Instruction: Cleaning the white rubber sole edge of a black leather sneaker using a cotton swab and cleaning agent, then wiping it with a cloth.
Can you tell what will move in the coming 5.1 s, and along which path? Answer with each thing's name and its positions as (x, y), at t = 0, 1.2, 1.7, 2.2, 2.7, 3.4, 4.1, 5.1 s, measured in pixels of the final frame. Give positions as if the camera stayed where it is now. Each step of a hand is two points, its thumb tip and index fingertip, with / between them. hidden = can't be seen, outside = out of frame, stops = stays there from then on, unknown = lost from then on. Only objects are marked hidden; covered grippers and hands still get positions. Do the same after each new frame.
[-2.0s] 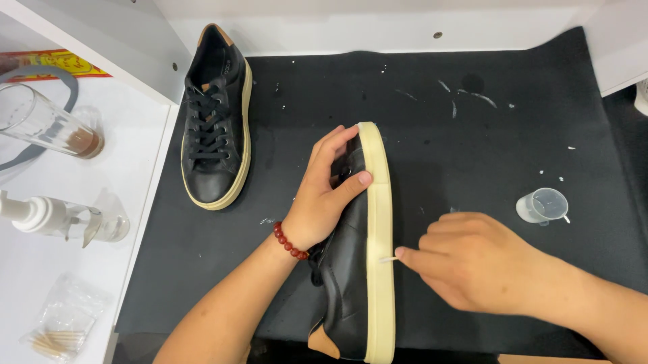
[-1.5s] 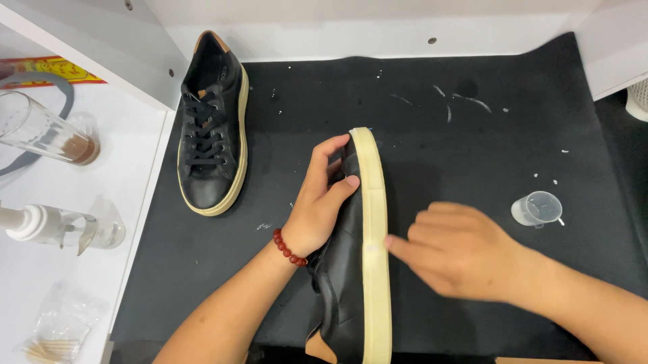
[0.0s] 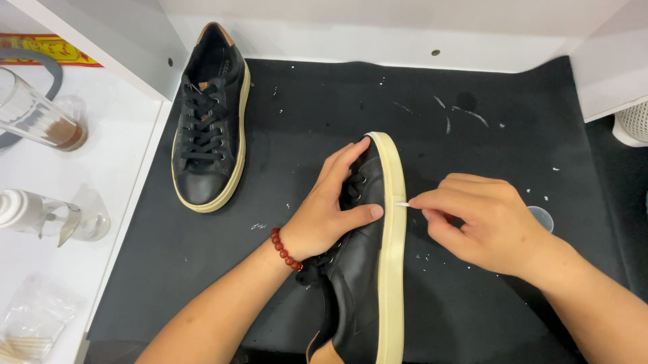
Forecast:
black leather sneaker with cream sole: (369, 253) (368, 251) (368, 252) (368, 251) (368, 252) (367, 255) (366, 265) (361, 266)
cotton swab: (408, 205) (400, 223) (404, 210) (400, 217) (399, 232) (432, 203) (410, 214) (405, 255)
right hand: (427, 213)/(418, 204) (409, 232)/(408, 221) (412, 219)/(410, 211) (406, 226)/(405, 216) (408, 242)/(405, 228) (432, 209)/(411, 189) (422, 223)/(419, 211) (422, 272)/(409, 253)

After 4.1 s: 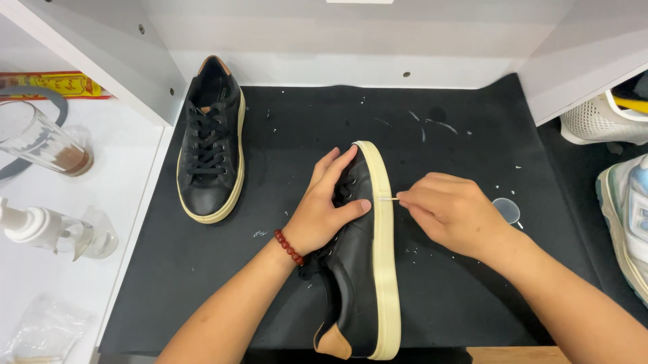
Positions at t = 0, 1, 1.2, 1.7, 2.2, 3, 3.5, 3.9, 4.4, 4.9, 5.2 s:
black leather sneaker with cream sole: (361, 250) (358, 250) (359, 250) (358, 252) (358, 259) (359, 256) (363, 256) (362, 241) (362, 223) stops
cotton swab: (395, 199) (393, 233) (392, 257) (442, 241) (532, 217) (515, 212) (515, 202) (407, 198) (408, 187) (391, 194) (389, 192)
right hand: (406, 206)/(402, 196) (409, 246)/(397, 230) (409, 271)/(399, 258) (451, 250)/(443, 250) (530, 224)/(530, 217) (512, 220)/(506, 216) (511, 208)/(512, 201) (410, 204)/(411, 198) (408, 196)/(399, 181) (399, 201)/(399, 191) (398, 200)/(396, 188)

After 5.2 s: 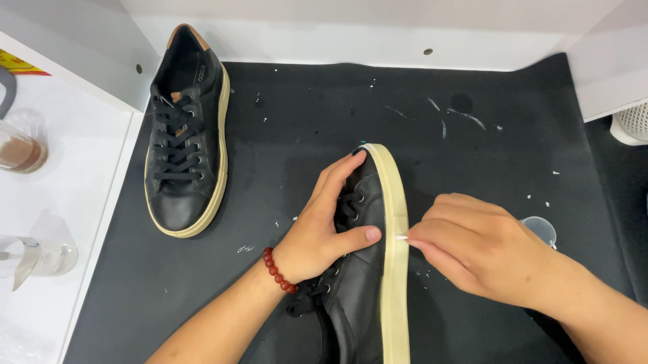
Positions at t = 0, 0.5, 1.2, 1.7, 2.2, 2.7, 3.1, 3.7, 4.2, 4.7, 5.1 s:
black leather sneaker with cream sole: (368, 271) (366, 272) (367, 275) (366, 276) (364, 275) (366, 283) (353, 293) (406, 227) (392, 243) stops
cotton swab: (405, 238) (400, 246) (404, 255) (405, 241) (406, 269) (404, 270) (399, 287) (463, 230) (442, 222) (424, 244) (426, 237)
left hand: (377, 236)/(362, 155) (376, 237)/(360, 155) (377, 239)/(361, 155) (376, 240)/(361, 156) (373, 238)/(360, 156) (374, 239)/(358, 159) (346, 355)/(321, 359) (371, 265)/(375, 260) (368, 268)/(353, 273) (367, 264)/(345, 284) (368, 265)/(350, 284)
right hand: (416, 249)/(415, 235) (410, 256)/(408, 244) (411, 265)/(415, 258) (416, 250)/(416, 243) (416, 276)/(419, 269) (413, 282)/(417, 276) (407, 299)/(413, 295) (462, 231)/(460, 222) (448, 231)/(452, 226) (435, 252)/(436, 246) (437, 245)/(439, 239)

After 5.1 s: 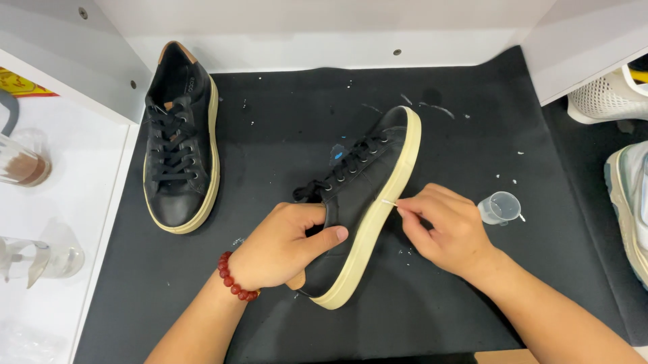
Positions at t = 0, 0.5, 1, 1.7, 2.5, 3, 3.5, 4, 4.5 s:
cotton swab: (393, 204) (387, 213) (379, 224) (396, 194) (400, 187) (403, 189) (403, 192) (407, 182) (415, 172)
right hand: (403, 210)/(403, 204) (399, 225)/(395, 218) (391, 236)/(384, 226) (406, 202)/(403, 190) (409, 196)/(407, 187) (413, 197)/(410, 188) (410, 200)/(407, 193) (415, 194)/(414, 187) (423, 180)/(419, 174)

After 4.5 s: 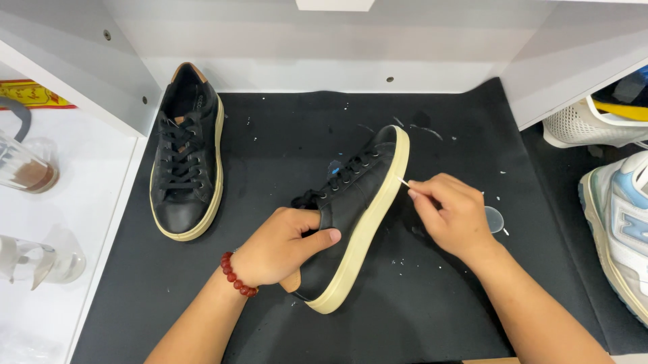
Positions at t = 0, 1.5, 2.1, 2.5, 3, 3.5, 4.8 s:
cotton swab: (406, 184) (411, 178) (399, 181) (382, 218) (371, 241) (361, 252) (378, 227)
left hand: (334, 235)/(320, 251) (335, 234)/(309, 251) (334, 232)/(311, 252) (326, 220)/(305, 244) (325, 219)/(306, 242) (333, 228)/(314, 246) (335, 236)/(334, 239)
right hand: (413, 191)/(410, 186) (416, 185)/(415, 182) (405, 192)/(404, 186) (392, 227)/(387, 218) (382, 251)/(377, 243) (373, 264)/(367, 252) (384, 234)/(382, 227)

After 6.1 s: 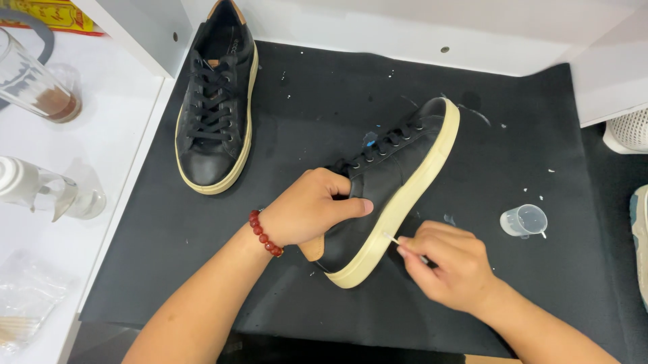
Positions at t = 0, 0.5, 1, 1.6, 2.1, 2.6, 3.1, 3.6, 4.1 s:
black leather sneaker with cream sole: (384, 190) (385, 189) (385, 189) (383, 188) (385, 190) (384, 190) (382, 188) (384, 190) (372, 155)
cotton swab: (396, 242) (395, 239) (396, 241) (400, 226) (406, 221) (378, 264) (374, 262) (384, 251) (447, 223)
left hand: (368, 206)/(348, 222) (369, 206)/(352, 220) (369, 205)/(349, 221) (368, 207)/(347, 221) (369, 206)/(354, 220) (368, 204)/(349, 218) (371, 203)/(352, 218) (372, 204)/(345, 218) (378, 222)/(376, 172)
right hand: (401, 249)/(405, 247) (402, 245)/(403, 244) (404, 251)/(405, 248) (408, 240)/(407, 233) (412, 229)/(414, 227) (388, 272)/(387, 266) (381, 272)/(382, 269) (391, 258)/(395, 256) (453, 231)/(449, 228)

